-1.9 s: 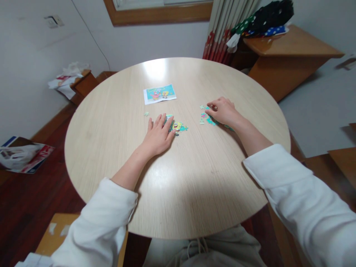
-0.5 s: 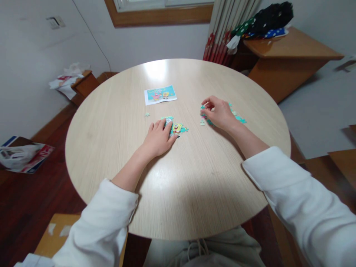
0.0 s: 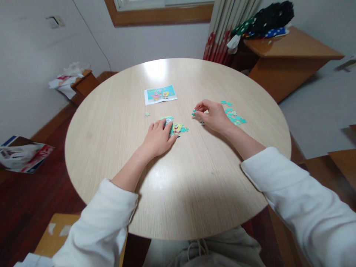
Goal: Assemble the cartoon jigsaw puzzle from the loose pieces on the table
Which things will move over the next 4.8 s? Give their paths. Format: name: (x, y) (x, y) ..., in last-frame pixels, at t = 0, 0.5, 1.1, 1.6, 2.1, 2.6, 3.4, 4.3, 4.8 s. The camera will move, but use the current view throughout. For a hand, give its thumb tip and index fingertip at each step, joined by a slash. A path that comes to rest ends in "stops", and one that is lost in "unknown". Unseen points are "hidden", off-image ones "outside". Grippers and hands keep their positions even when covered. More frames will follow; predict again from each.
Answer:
partly assembled cartoon puzzle: (175, 128) (175, 128) (174, 131) (171, 133) stops
left hand: (176, 134)/(172, 123) (175, 135)/(171, 123) (176, 138)/(172, 128) (172, 143)/(170, 122) (170, 145)/(171, 127) stops

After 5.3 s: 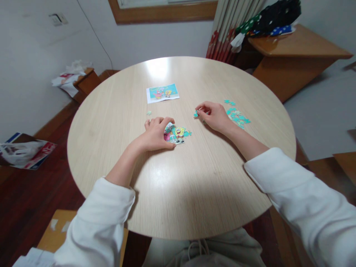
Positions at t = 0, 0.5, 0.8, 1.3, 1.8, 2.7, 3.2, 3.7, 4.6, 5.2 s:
teal puzzle piece: (196, 115) (196, 115) (196, 115) (190, 123) (189, 127) stops
right hand: (193, 110)/(195, 112) (193, 111)/(195, 112) (194, 111)/(195, 112) (187, 121)/(188, 121) (187, 125)/(186, 126) (187, 129)/(187, 130) (186, 130)/(186, 131) (185, 130)/(187, 129) (186, 130)/(188, 129) (189, 124)/(190, 125)

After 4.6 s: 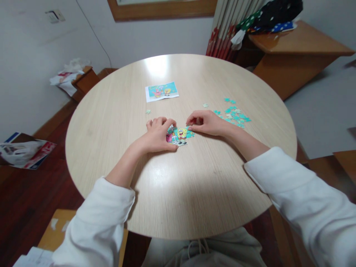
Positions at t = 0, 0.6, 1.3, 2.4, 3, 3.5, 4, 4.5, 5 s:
pale green puzzle piece: (148, 111) (148, 111) (148, 111) (149, 112) (147, 116) (145, 118) stops
left hand: (174, 148)/(175, 129) (174, 148)/(175, 129) (176, 146)/(175, 127) (150, 120)/(153, 115) (144, 121)/(150, 115) (144, 120)/(146, 119) stops
right hand: (186, 129)/(188, 128) (188, 123)/(190, 123) (191, 121)/(192, 122) (191, 117)/(193, 118) (207, 105)/(206, 104) (222, 101)/(221, 103) (229, 102)/(230, 104) (238, 101)/(234, 101) (236, 101)/(234, 99)

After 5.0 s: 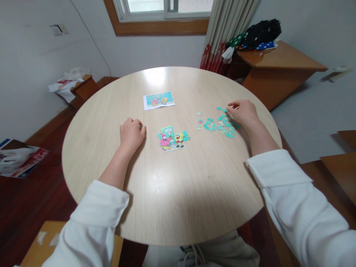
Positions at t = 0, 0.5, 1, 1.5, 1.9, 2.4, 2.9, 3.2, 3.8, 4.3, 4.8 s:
turquoise patterned puzzle piece: hidden (223, 113) (223, 113) (222, 113) (222, 113) (222, 113) (221, 113) (221, 113) (221, 112) (222, 111) (211, 112)
right hand: (227, 110)/(226, 107) (222, 113)/(223, 111) (222, 114)/(222, 114) (222, 114)/(223, 114) (222, 114)/(222, 113) (222, 114)/(220, 112) (220, 115)/(220, 113) (220, 115)/(220, 113) (219, 115)/(221, 113) (219, 113)/(220, 111) (212, 111)/(209, 111)

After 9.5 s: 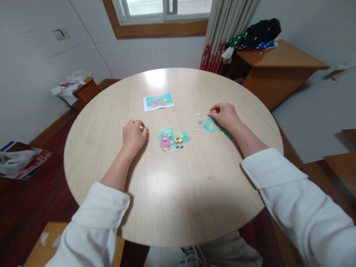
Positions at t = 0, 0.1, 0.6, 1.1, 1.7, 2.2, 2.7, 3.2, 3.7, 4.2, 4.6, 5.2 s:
turquoise patterned puzzle piece: (209, 114) (209, 114) (207, 116) (208, 116) (218, 110) stops
light mint puzzle piece: hidden hidden hidden hidden hidden hidden hidden (230, 120) (228, 119) (226, 113) (223, 108) (198, 121)
left hand: (145, 128)/(144, 128) (145, 128)/(145, 128) (141, 129)/(143, 128) (137, 128)/(139, 128) (143, 129)/(143, 128) (142, 129)/(142, 129) (141, 128)/(140, 128) (140, 126)/(139, 126) (139, 126)/(139, 127) (140, 127)/(140, 127) (141, 127)/(141, 127) (144, 128)/(144, 128)
right hand: (208, 115)/(209, 114) (208, 115)/(209, 114) (205, 116)/(207, 116) (206, 116)/(206, 116) (220, 108)/(216, 110) (230, 114)/(225, 114) (233, 109)/(229, 105) (231, 110)/(228, 105) (225, 122)/(228, 122) unknown

